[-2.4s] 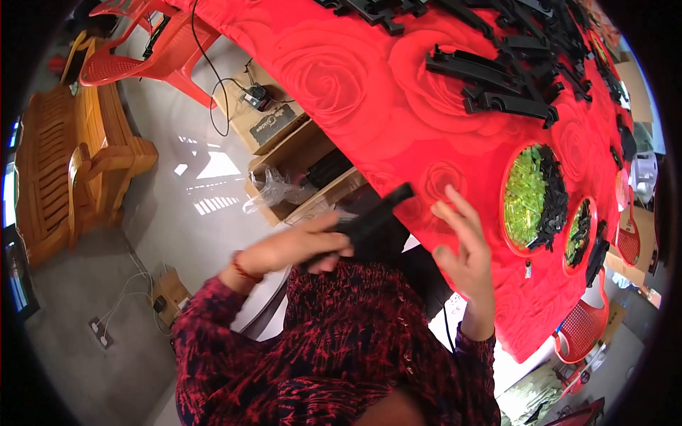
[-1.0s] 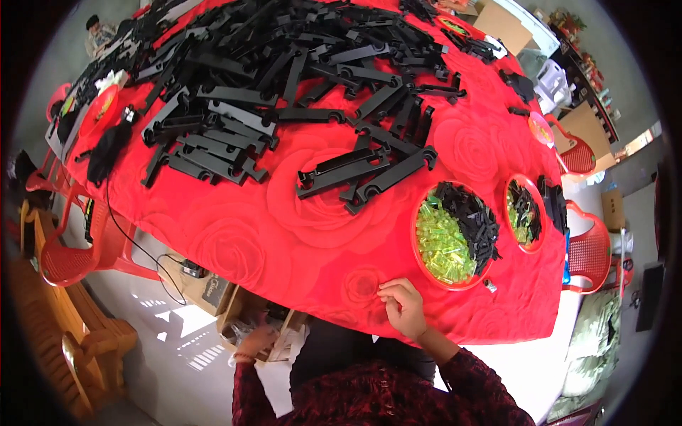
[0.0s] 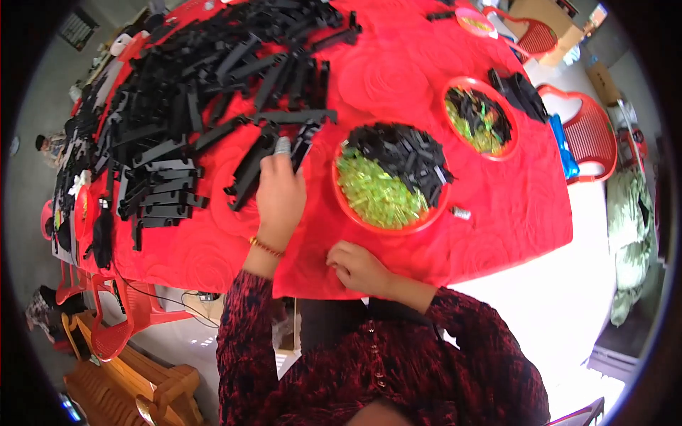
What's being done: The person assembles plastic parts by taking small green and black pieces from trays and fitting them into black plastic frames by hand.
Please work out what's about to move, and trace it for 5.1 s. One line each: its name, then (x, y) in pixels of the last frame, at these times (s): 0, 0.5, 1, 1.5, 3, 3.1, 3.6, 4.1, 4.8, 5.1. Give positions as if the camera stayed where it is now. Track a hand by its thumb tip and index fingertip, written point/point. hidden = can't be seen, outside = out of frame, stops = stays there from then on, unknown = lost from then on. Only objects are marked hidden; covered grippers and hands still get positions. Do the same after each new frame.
long black plastic frame: (295, 155) (312, 257) (343, 248) (335, 247) (340, 250) stops
left hand: (300, 170)/(282, 143) (299, 252)/(315, 243) (343, 248)/(345, 232) (320, 248)/(335, 231) (333, 252)/(346, 234) (333, 250)/(345, 233) (332, 250)/(346, 234) (332, 250)/(344, 232) (330, 248)/(343, 235) (342, 255)/(346, 243)
right hand: (339, 267)/(333, 263) (351, 270)/(339, 269) (405, 205)/(416, 196) (403, 202)/(417, 196) (347, 246)/(338, 243) (346, 243)/(339, 239) (347, 245)/(344, 241) (347, 245)/(342, 241) (351, 239)/(341, 232) (356, 222)/(354, 212)

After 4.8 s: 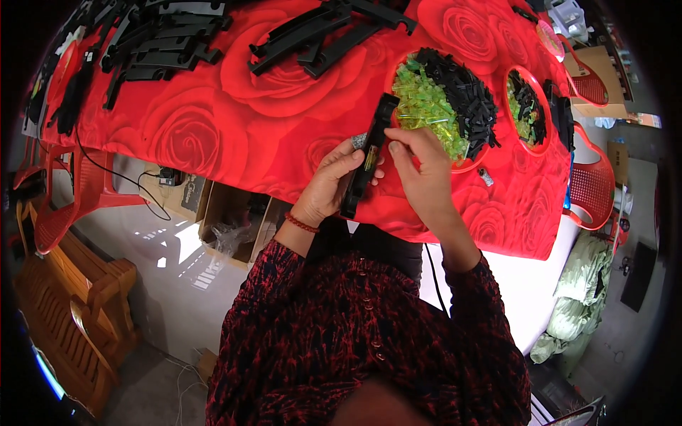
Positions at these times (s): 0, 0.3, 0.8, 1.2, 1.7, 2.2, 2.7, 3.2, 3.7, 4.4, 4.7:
long black plastic frame: (369, 157) (371, 162) (372, 163) (381, 166) (381, 172) (383, 174) (371, 172) (378, 179) (389, 168) (347, 170) (354, 177)
small translucent green piece: (370, 159) hidden hidden hidden hidden hidden hidden hidden (389, 168) (344, 169) (352, 177)
left hand: (359, 150)/(375, 142) (370, 162)/(376, 153) (371, 166)/(377, 152) (380, 174)/(384, 164) (378, 184)/(367, 182) (381, 186)/(369, 187) (369, 177)/(365, 177) (379, 186)/(369, 193) (324, 157)/(342, 153) (275, 119)/(310, 123) (309, 116)/(333, 120)
right hand: (392, 148)/(386, 136) (406, 132)/(401, 122) (395, 137)/(385, 127) (395, 149)/(389, 137) (395, 149)/(389, 141) (392, 153)/(392, 150) (389, 152)/(388, 153) (394, 159)/(394, 159) (437, 141)/(423, 146) (380, 229)/(376, 180) (366, 187)/(362, 174)

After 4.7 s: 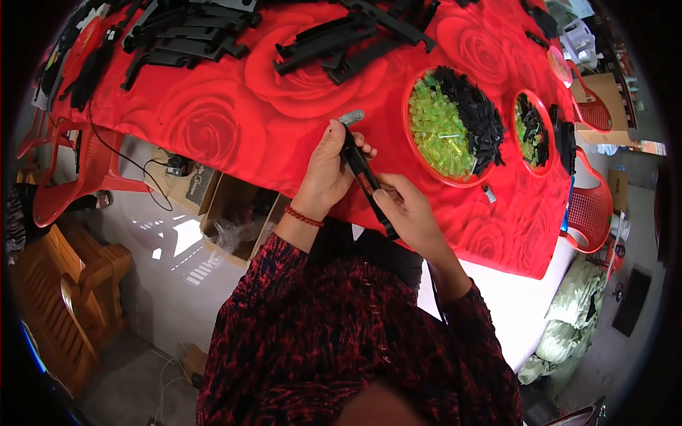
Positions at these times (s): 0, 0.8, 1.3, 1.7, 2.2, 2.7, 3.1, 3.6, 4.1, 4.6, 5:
long black plastic frame: (368, 182) (361, 181) (363, 183) (359, 184) (356, 184) (357, 184) (358, 185) (354, 184) (367, 180) (384, 195) (383, 194)
small translucent green piece: (365, 182) hidden hidden hidden hidden hidden hidden hidden hidden (384, 194) (383, 193)
left hand: (330, 120)/(352, 126) (324, 128)/(361, 144) (326, 128)/(365, 145) (326, 129)/(362, 148) (324, 128)/(362, 145) (325, 125)/(363, 141) (327, 125)/(365, 144) (329, 131)/(365, 146) (371, 157)/(379, 167) (377, 169)/(394, 189) (371, 174)/(393, 188)
right hand: (378, 193)/(375, 181) (362, 186)/(372, 182) (364, 196)/(369, 193) (359, 193)/(367, 190) (354, 184)/(365, 185) (361, 213)/(359, 201) (360, 199)/(370, 200) (355, 192)/(367, 194) (368, 197)/(377, 199) (406, 167)/(406, 167) (411, 164)/(406, 164)

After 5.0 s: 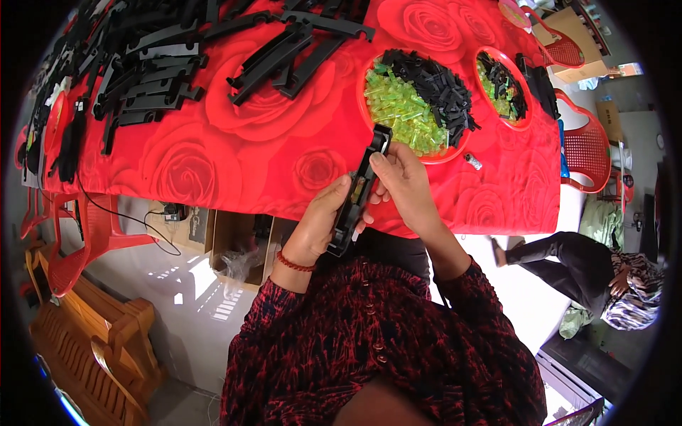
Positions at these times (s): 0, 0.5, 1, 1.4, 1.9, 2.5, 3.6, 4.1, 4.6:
long black plastic frame: (359, 191) (357, 182) (355, 184) (347, 175) (348, 170) (350, 173) (359, 171) stops
small translucent green piece: (359, 190) hidden hidden hidden hidden hidden (357, 173) hidden hidden
left hand: (342, 175)/(369, 183) (344, 171)/(360, 157) (342, 182)/(350, 167) (329, 164)/(354, 162) (327, 156)/(356, 160) (332, 160)/(357, 159) (347, 166)/(366, 158) stops
right hand: (376, 155)/(375, 156) (354, 188)/(364, 149) (354, 177)/(360, 165) (374, 172)/(375, 159) (425, 93)/(431, 85) (436, 95)/(438, 89) (364, 158)/(359, 154) (355, 157)/(356, 156) (356, 160)/(358, 157)

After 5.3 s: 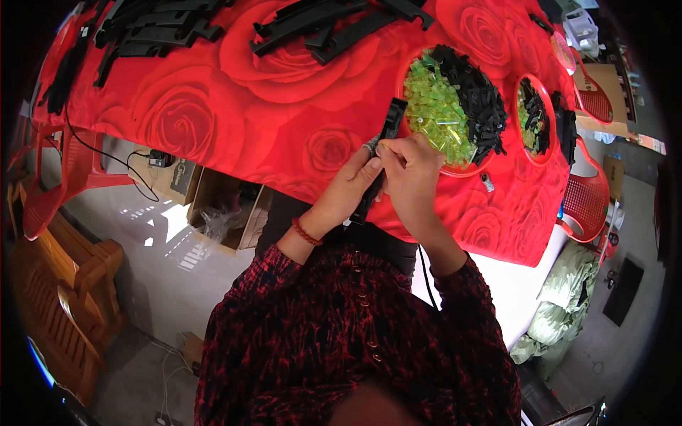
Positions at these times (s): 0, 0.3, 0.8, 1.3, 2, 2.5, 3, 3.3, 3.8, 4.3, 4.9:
long black plastic frame: (378, 162) (380, 161) (383, 163) (393, 166) (394, 170) stops
left hand: (379, 158)/(392, 155) (381, 160)/(388, 151) (382, 168)/(391, 154) (390, 174)/(396, 173) (392, 176)/(389, 185) (394, 176)/(398, 186) (393, 177)/(395, 187) (392, 182)/(380, 191) (386, 178)/(378, 186) (372, 211)/(388, 185) (382, 190)/(376, 193)
right hand: (383, 149)/(385, 149) (380, 149)/(383, 148) (414, 144)/(412, 132) (413, 138)/(422, 118) (410, 150)/(425, 125) (415, 142)/(418, 132) (412, 154)/(412, 137) (415, 159)/(413, 141) (420, 154)/(414, 144) (415, 140)/(412, 127) (423, 142)/(421, 130)

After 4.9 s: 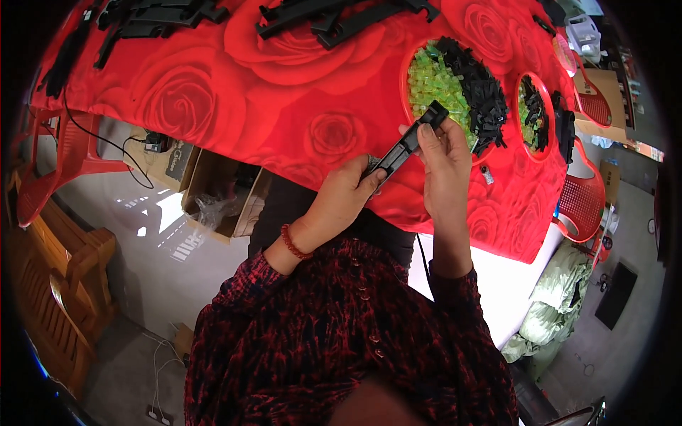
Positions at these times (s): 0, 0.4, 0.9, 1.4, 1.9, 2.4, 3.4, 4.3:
long black plastic frame: (395, 158) (396, 157) (385, 153) (387, 159) (384, 165) (386, 183) (368, 228) (384, 147)
left hand: (383, 176)/(376, 179) (378, 174)/(365, 178) (384, 162)/(376, 172) (389, 167)/(381, 181) (382, 169)/(377, 182) (383, 183)/(384, 192) (357, 227)/(389, 173) (390, 155)/(384, 153)
right hand: (426, 128)/(424, 117) (426, 126)/(422, 117) (403, 135)/(404, 118) (438, 100)/(394, 99) (431, 98)/(390, 108) (444, 126)/(410, 131) (365, 240)/(357, 225) (377, 173)/(382, 169)

